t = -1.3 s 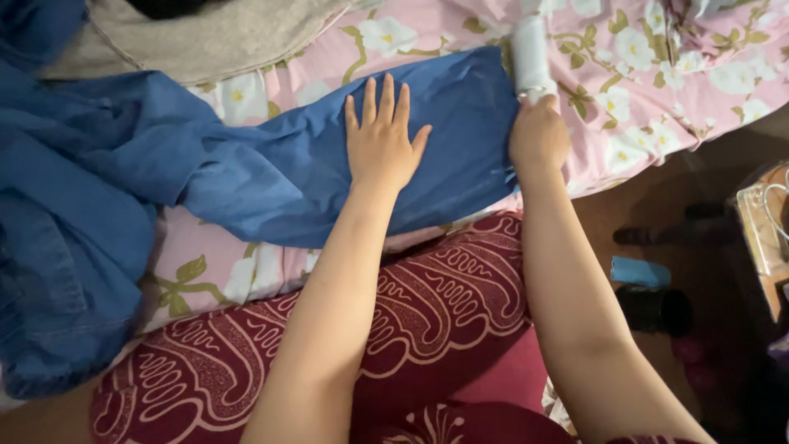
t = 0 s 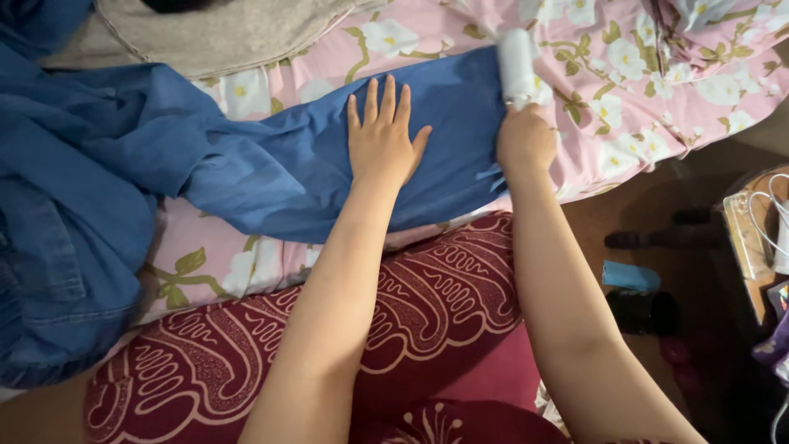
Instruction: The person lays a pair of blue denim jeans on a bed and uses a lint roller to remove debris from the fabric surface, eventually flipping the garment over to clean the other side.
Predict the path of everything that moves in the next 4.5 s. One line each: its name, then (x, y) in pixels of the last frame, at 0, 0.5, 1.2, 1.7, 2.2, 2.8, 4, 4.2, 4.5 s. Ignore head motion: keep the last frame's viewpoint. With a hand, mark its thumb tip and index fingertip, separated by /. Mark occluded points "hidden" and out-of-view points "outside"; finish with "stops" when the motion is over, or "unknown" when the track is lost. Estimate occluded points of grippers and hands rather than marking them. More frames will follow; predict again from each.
white lint roller: (517, 69) (487, 76) (500, 72) (475, 84) (446, 101) (453, 99) (493, 95) (552, 76) (552, 12)
left hand: (427, 130)/(405, 85) (425, 131)/(403, 85) (428, 132)/(407, 86) (427, 132)/(404, 87) (428, 129)/(403, 84) (427, 128)/(402, 84) (425, 126)/(401, 81) (423, 126)/(395, 81) (361, 105)/(338, 78)
right hand: (512, 104)/(529, 117) (492, 115)/(511, 124) (502, 110)/(521, 120) (483, 125)/(503, 133) (467, 146)/(488, 149) (472, 141)/(494, 146) (503, 134)/(520, 143) (539, 117)/(552, 125) (524, 79)/(546, 76)

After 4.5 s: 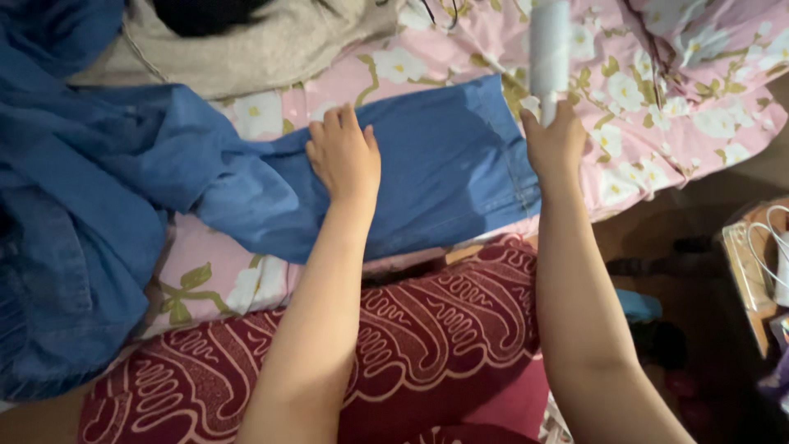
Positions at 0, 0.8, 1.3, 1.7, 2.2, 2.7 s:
white lint roller: (550, 52) (506, 31) (457, 107) (490, 96) (526, 84) (520, 89)
blue denim jeans: (197, 180) (172, 184) (182, 178) stops
left hand: (369, 132)/(348, 106) (314, 101)/(281, 71) (447, 174)/(403, 125) stops
right hand: (523, 112)/(544, 110) (477, 66)/(481, 67) (483, 142)/(486, 148) (508, 148)/(505, 148) (529, 130)/(531, 138) (519, 131)/(526, 136)

